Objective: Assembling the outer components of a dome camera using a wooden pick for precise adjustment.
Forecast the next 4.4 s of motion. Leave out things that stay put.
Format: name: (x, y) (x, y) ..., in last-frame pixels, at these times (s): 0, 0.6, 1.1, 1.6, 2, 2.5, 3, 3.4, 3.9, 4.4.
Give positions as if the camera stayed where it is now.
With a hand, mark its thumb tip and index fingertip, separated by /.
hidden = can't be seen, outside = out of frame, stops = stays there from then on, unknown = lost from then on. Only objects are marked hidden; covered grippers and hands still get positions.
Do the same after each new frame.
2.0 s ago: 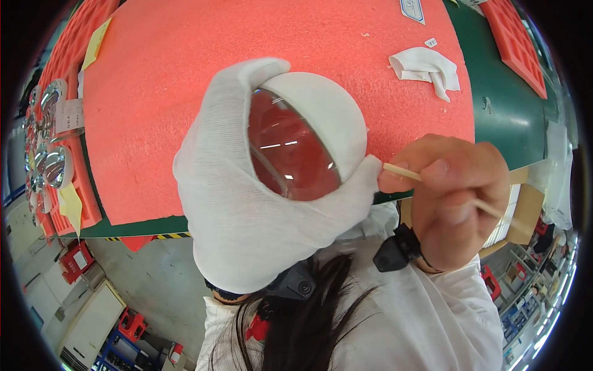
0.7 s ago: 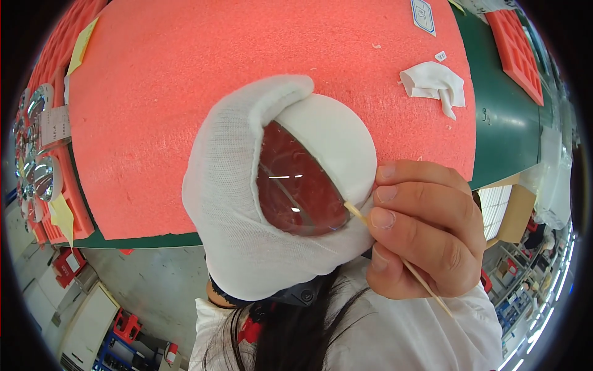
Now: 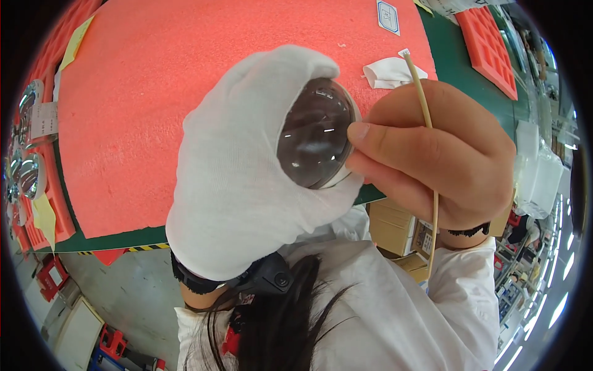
thin wooden pick: (435, 165) (423, 175) (425, 188) (377, 142) (416, 150) (415, 169) (425, 150) (438, 162) (403, 154) (438, 148)
left hand: (324, 147)/(326, 78) (327, 148)/(332, 82) (340, 156)/(324, 77) (344, 154)/(335, 79) (346, 145)/(323, 79) (338, 155)/(322, 75) (335, 148)/(318, 82) (344, 154)/(322, 80) (344, 164)/(323, 86) (339, 175)/(320, 79)
right hand: (357, 168)/(369, 138) (360, 159)/(367, 144) (366, 158)/(370, 139) (368, 157)/(361, 146) (372, 132)/(364, 118) (371, 146)/(367, 142) (379, 126)/(369, 118) (389, 143)/(370, 127) (365, 133)/(361, 131) (413, 104)/(389, 95)

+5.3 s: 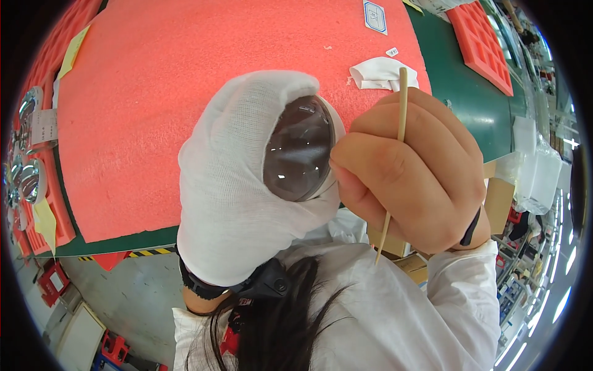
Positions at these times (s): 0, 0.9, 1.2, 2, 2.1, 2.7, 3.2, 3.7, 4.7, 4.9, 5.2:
white and clear dome camera housing: (302, 148) (297, 156) (299, 151) (294, 159) (294, 158) (292, 156) (285, 155) (288, 149) (285, 157) (280, 157) (284, 163)
thin wooden pick: (397, 167) (410, 167) (393, 160) (466, 136) (420, 176) (375, 172) (392, 188) (391, 164) (448, 131) (429, 164) (409, 152)
left hand: (320, 158)/(306, 86) (324, 169)/(307, 94) (329, 170)/(311, 98) (319, 184)/(300, 97) (325, 184)/(303, 97) (331, 180)/(311, 100) (327, 178)/(301, 99) (321, 174)/(300, 95) (315, 199)/(292, 97) (312, 199)/(287, 95) (319, 186)/(293, 96)
right hand: (357, 151)/(349, 147) (348, 177)/(343, 149) (346, 154)/(344, 145) (375, 153)/(372, 114) (359, 162)/(357, 135) (339, 154)/(335, 146) (347, 161)/(342, 159) (345, 135)/(337, 139) (380, 103)/(390, 105) (366, 116)/(387, 115) (350, 144)/(351, 136)

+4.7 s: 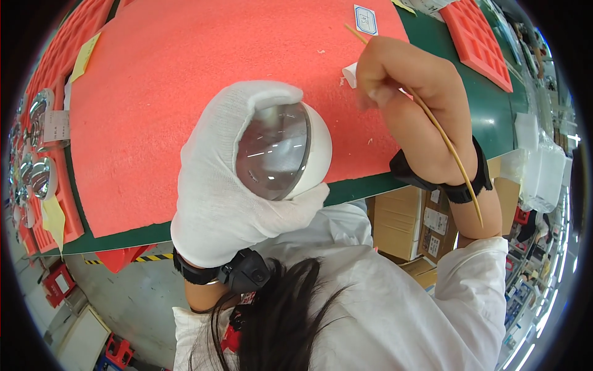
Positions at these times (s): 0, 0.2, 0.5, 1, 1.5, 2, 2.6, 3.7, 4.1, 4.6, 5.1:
white and clear dome camera housing: (283, 151) (277, 151) (282, 157) (281, 158) (281, 157) (264, 161) (252, 153) (280, 163) (271, 144) (275, 154) (282, 152)
thin wooden pick: (434, 119) (418, 153) (396, 141) (362, 151) (401, 143) (413, 131) (461, 116) (411, 181) (377, 216) (365, 223) (356, 222)
left hand: (312, 191)/(287, 97) (309, 190)/(283, 95) (315, 179)/(288, 96) (321, 176)/(300, 106) (310, 193)/(285, 99) (298, 201)/(254, 106) (300, 197)/(229, 104) (308, 187)/(278, 111) (318, 171)/(260, 91) (325, 175)/(258, 100) (329, 169)/(264, 98)
right hand: (367, 97)/(376, 99) (356, 112)/(376, 109) (342, 137)/(340, 128) (327, 154)/(319, 138) (349, 111)/(345, 111) (366, 99)/(386, 104) (426, 79)/(440, 88) (453, 112)/(430, 103) (328, 194)/(331, 174) (325, 206)/(327, 183) (321, 187)/(324, 172)

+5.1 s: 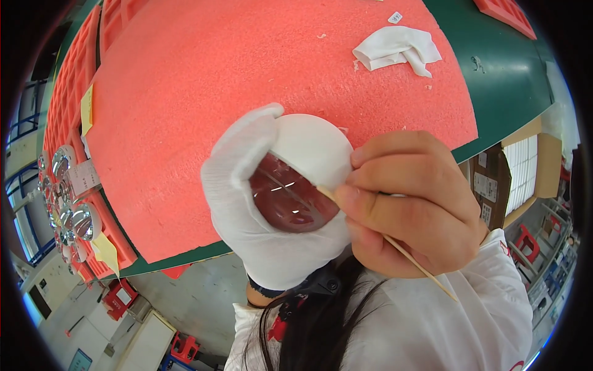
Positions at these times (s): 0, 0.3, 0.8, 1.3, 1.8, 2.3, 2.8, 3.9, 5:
white and clear dome camera housing: (300, 173) (301, 174) (301, 174) (302, 174) (305, 175) (306, 174) (307, 173) (314, 174) (313, 174)
thin wooden pick: (389, 239) (404, 246) (402, 247) (403, 250) (398, 244) (397, 246) (398, 247) (399, 205) (417, 234)
left hand: (358, 177)/(265, 119) (358, 179)/(274, 124) (356, 177)/(273, 127) (357, 170)/(280, 123) (364, 171)/(273, 128) (357, 176)/(272, 130) (366, 192)/(280, 130) (366, 188)/(298, 130) (363, 196)/(309, 122)
right hand: (351, 200)/(349, 191) (361, 206)/(358, 200) (362, 210)/(360, 197) (360, 199)/(361, 204) (356, 196)/(359, 202) (355, 204)/(353, 199) (358, 215)/(361, 201) (362, 196)/(354, 176) (371, 211)/(366, 195)

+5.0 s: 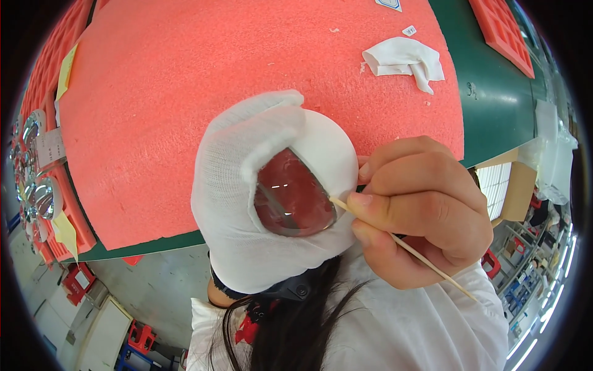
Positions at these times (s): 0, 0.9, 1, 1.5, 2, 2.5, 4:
white and clear dome camera housing: (304, 173) (305, 170) (304, 170) (299, 168) (304, 173) (320, 177) (329, 177)
thin wooden pick: (405, 246) (405, 244) (404, 244) (403, 234) (443, 219) (395, 225) (418, 238)
left hand: (348, 201)/(321, 114) (350, 187)/(293, 114) (350, 187)/(294, 114) (352, 186)/(289, 112) (357, 189)/(298, 116) (359, 189)/(322, 127) (352, 179)/(336, 126)
right hand: (357, 218)/(359, 202) (360, 200)/(356, 188) (359, 199)/(355, 188) (348, 188)/(343, 181) (373, 190)/(385, 151) (375, 172)/(365, 181) (381, 186)/(379, 188)

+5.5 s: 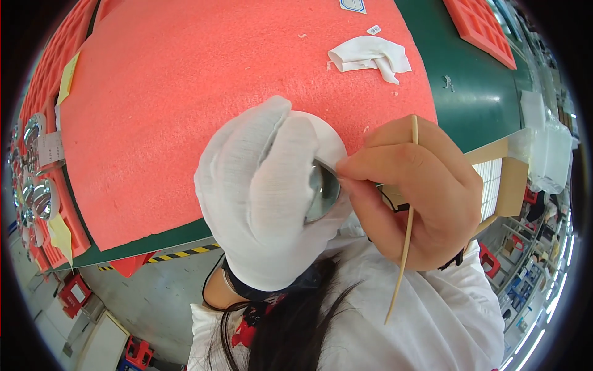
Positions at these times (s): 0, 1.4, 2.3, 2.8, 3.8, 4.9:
white and clear dome camera housing: (313, 165) (339, 168) (333, 181) (325, 170) (308, 143) (289, 125)
thin wooden pick: (410, 219) (425, 216) (438, 198) (451, 195) (364, 199) (377, 200)
left hand: (331, 171)/(309, 116) (335, 169)/(347, 124) (333, 174)/(333, 118) (341, 186)/(319, 109) (314, 145)/(304, 88) (312, 139)/(282, 71)
right hand: (363, 176)/(352, 165) (380, 178)/(376, 152) (370, 189)/(371, 182) (389, 194)/(388, 181) (343, 153)/(351, 150) (341, 145)/(346, 130)

